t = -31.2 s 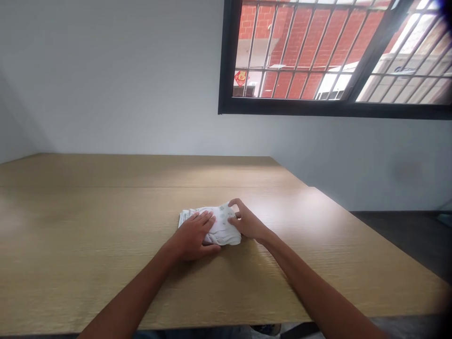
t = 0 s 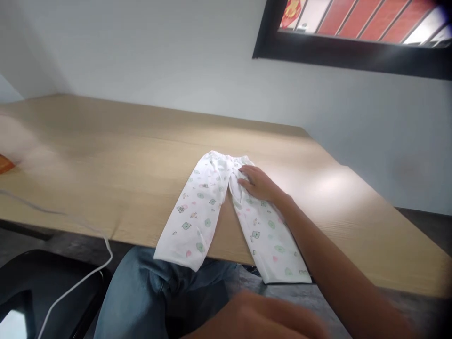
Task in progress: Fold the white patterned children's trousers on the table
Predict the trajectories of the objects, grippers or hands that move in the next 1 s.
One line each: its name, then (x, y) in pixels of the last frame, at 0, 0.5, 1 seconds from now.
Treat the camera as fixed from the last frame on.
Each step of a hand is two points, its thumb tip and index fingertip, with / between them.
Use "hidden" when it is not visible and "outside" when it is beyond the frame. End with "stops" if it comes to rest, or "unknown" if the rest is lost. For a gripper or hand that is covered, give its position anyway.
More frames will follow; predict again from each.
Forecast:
right hand: (240, 179)/(237, 172) (245, 178)/(240, 173) (263, 174)/(264, 176)

